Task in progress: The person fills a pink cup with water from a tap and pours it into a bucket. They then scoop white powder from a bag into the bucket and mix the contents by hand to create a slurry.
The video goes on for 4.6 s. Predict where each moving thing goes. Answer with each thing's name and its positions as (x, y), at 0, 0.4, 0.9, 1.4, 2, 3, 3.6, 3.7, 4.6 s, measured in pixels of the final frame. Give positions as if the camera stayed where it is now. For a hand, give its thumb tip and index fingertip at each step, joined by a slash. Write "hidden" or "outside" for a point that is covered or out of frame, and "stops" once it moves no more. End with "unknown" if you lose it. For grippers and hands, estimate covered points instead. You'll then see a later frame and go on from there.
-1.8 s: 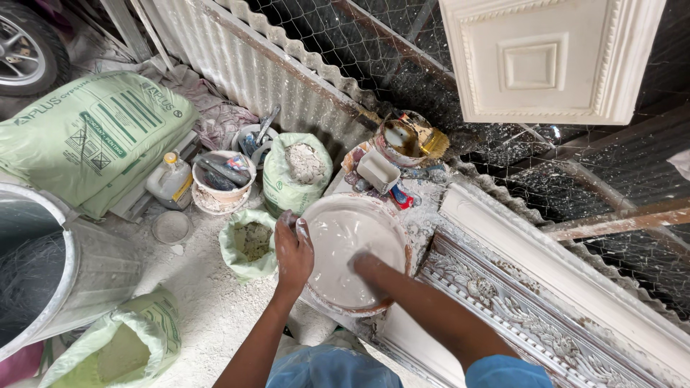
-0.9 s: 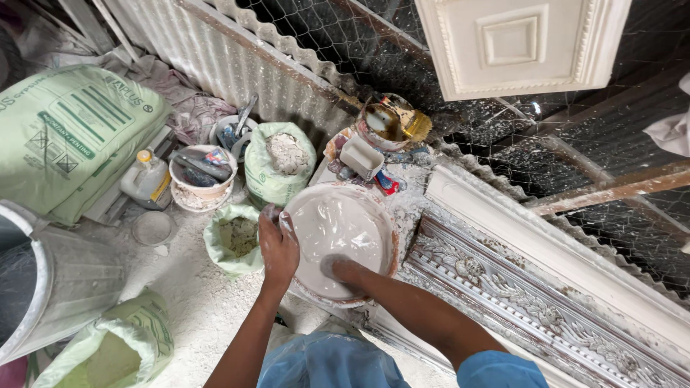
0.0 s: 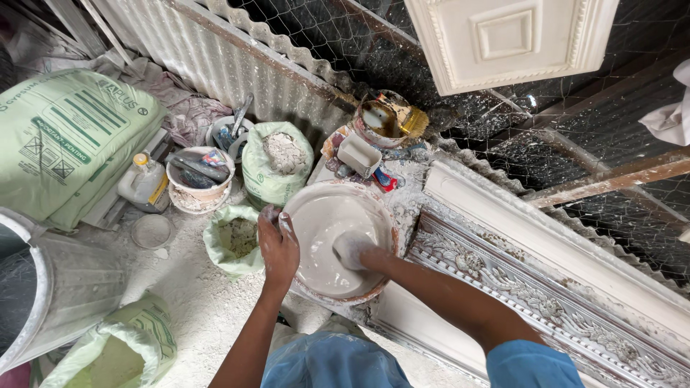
right hand: (345, 258)/(343, 258) (321, 274)/(319, 273) (338, 245)/(336, 243) (328, 276)/(325, 272) (321, 275)/(318, 270) (320, 273)/(314, 265) (336, 272)/(329, 263) (325, 280)/(317, 271) (328, 269)/(327, 265)

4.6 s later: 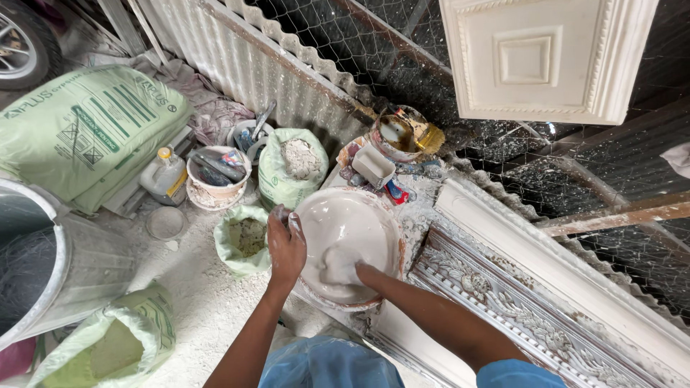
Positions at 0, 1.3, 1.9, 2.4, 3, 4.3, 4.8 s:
right hand: (332, 275)/(331, 272) (321, 272)/(319, 273) (321, 259)/(319, 255) (328, 268)/(324, 262) (343, 289)/(339, 279) (316, 279)/(314, 276) (316, 272)/(317, 268)

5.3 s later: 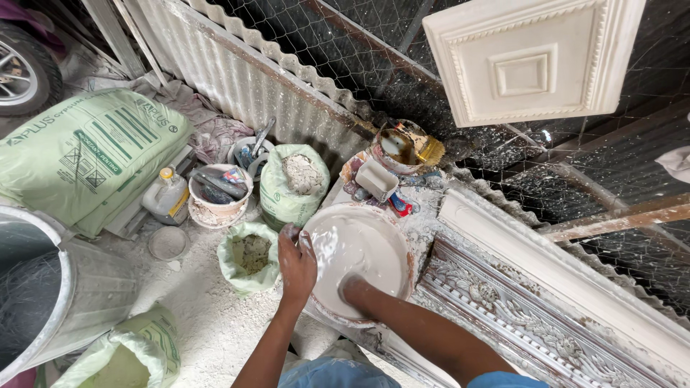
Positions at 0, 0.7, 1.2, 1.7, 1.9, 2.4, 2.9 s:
left hand: (303, 233)/(293, 226) (303, 233)/(292, 226) (304, 233)/(292, 225) (304, 233)/(291, 226) (304, 234)/(293, 228) (304, 234)/(292, 226) (350, 189)/(348, 188)
right hand: (343, 297)/(339, 291) (341, 296)/(337, 291) (337, 268)/(335, 265) (337, 288)/(334, 284) (336, 275)/(331, 268) (338, 298)/(332, 293) (368, 243)/(370, 255)

